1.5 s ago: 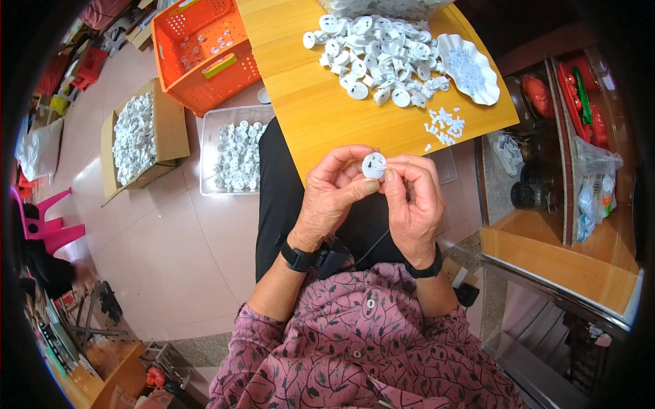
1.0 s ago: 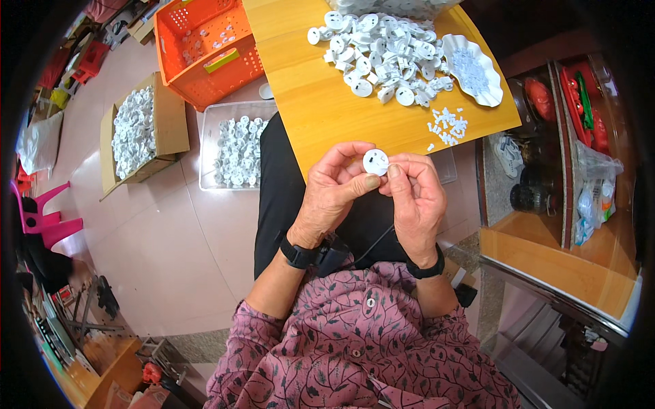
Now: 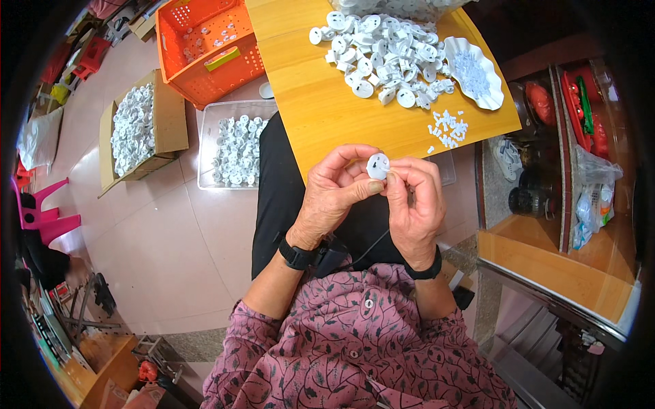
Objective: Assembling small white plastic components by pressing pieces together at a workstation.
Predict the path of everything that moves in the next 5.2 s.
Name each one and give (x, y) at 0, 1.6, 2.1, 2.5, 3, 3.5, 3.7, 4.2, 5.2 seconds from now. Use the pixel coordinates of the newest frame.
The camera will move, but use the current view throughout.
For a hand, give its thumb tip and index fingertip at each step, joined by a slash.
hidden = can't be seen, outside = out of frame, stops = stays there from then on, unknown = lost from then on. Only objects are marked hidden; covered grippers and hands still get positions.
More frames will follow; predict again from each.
round white plastic disc: (379, 167) (375, 168) (376, 171) (377, 172) (377, 176) (374, 172) (376, 174) (359, 164) hidden
left hand: (378, 185)/(373, 151) (375, 186)/(372, 153) (377, 186)/(373, 155) (378, 192)/(373, 156) (379, 193)/(376, 161) (375, 191)/(372, 158) (376, 191)/(372, 159) (355, 182)/(353, 147) (216, 143)/(212, 138)
right hand: (390, 175)/(397, 172) (393, 176)/(394, 170) (388, 179)/(394, 173) (388, 180)/(394, 175) (390, 181)/(395, 178) (389, 179)/(390, 178) (388, 178)/(390, 178) (388, 173)/(389, 172) (411, 108)/(415, 100)

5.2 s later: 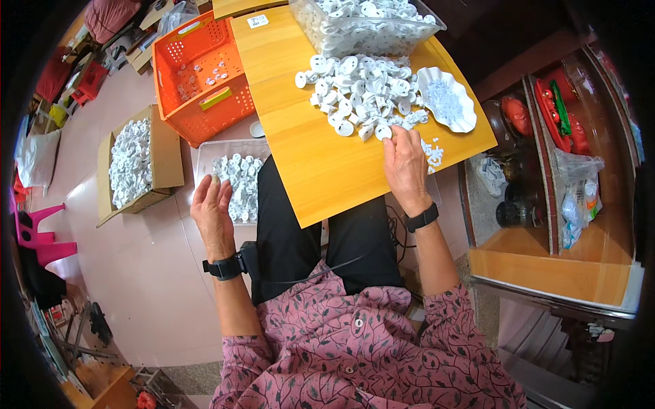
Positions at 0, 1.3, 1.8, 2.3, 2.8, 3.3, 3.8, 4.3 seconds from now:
round white plastic disc: (384, 132) (359, 197) (358, 196) (357, 201) (348, 197) stops
small white plastic pin: (430, 170) (407, 178) (397, 182) (384, 186) (365, 178) stops
left hand: (213, 181)/(208, 176) (347, 199)/(353, 181) (346, 199)/(353, 180) (357, 201)/(364, 188) (351, 196)/(354, 186) (357, 200)/(357, 193) (359, 202)/(357, 200) (348, 194)/(351, 195)
right hand: (389, 140)/(392, 132) (415, 186)/(415, 174) (409, 183)/(409, 180) (385, 190)/(382, 189) (378, 180)/(382, 179) (372, 195)/(372, 190) (370, 203)/(370, 199) (366, 203)/(371, 180)

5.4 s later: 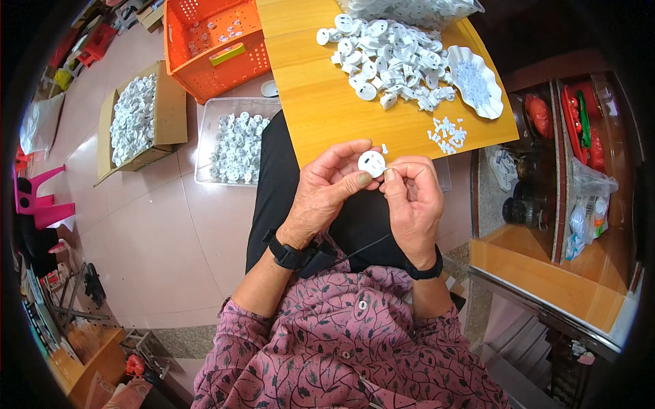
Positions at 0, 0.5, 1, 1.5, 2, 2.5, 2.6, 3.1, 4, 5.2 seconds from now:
round white plastic disc: (365, 91) (365, 91) (365, 91) (365, 91) (365, 91) (365, 91) (365, 91) (365, 91) (365, 91) (367, 104)
left hand: (366, 174)/(367, 142) (368, 180)/(369, 147) (369, 186)/(369, 151) (362, 181)/(363, 151) (366, 184)/(366, 153) (368, 187)/(368, 156) (368, 187)/(368, 155) (363, 182)/(364, 152) (223, 141)/(223, 130) (363, 101)/(359, 93)
right hand: (388, 173)/(393, 172) (384, 174)/(391, 169) (380, 176)/(387, 172) (376, 178)/(382, 172) (378, 176)/(385, 172) (380, 178)/(385, 172) (380, 177)/(386, 172) (377, 175)/(381, 171) (403, 160)/(402, 153) (395, 170)/(400, 166)

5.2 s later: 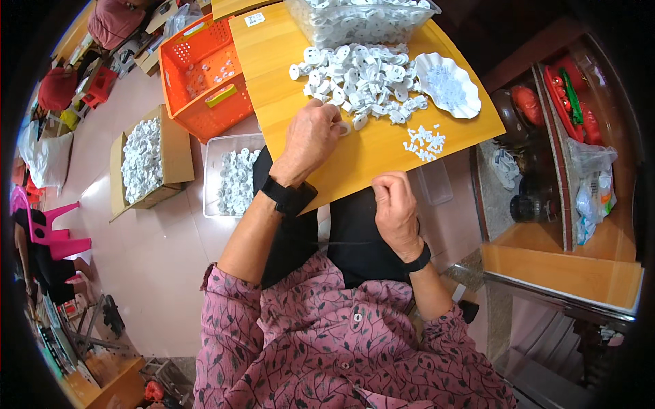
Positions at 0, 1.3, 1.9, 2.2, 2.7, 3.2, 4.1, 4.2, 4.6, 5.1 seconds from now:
round white plastic disc: (342, 128) (355, 186) (354, 188) (354, 188) (353, 188) (354, 186) (349, 184) stops
left hand: (338, 125)/(334, 119) (354, 199)/(357, 169) (352, 198)/(355, 173) (348, 194)/(357, 171) (350, 196)/(357, 172) (355, 198)/(358, 174) (350, 193)/(354, 171) (350, 193)/(354, 171) (354, 197)/(357, 174) (343, 189)/(352, 173)
right hand: (377, 185)/(380, 181) (369, 190)/(373, 187) stops

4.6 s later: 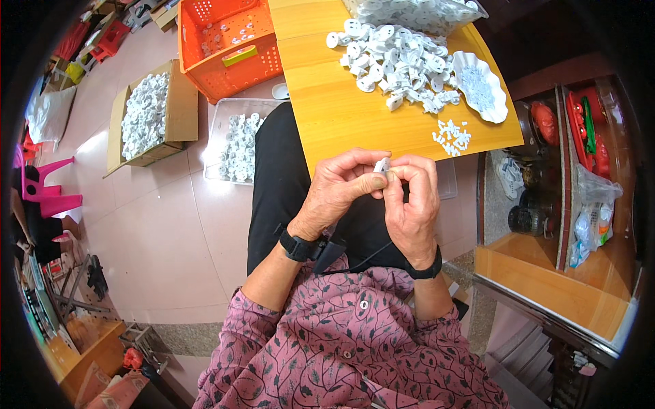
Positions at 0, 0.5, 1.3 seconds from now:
round white plastic disc: (382, 167) (378, 165) (268, 136)
left hand: (381, 178)/(385, 155) (371, 168)/(381, 153) (263, 139)/(267, 127)
right hand: (392, 173)/(397, 170) (390, 172)/(393, 169) (412, 153)/(414, 150)

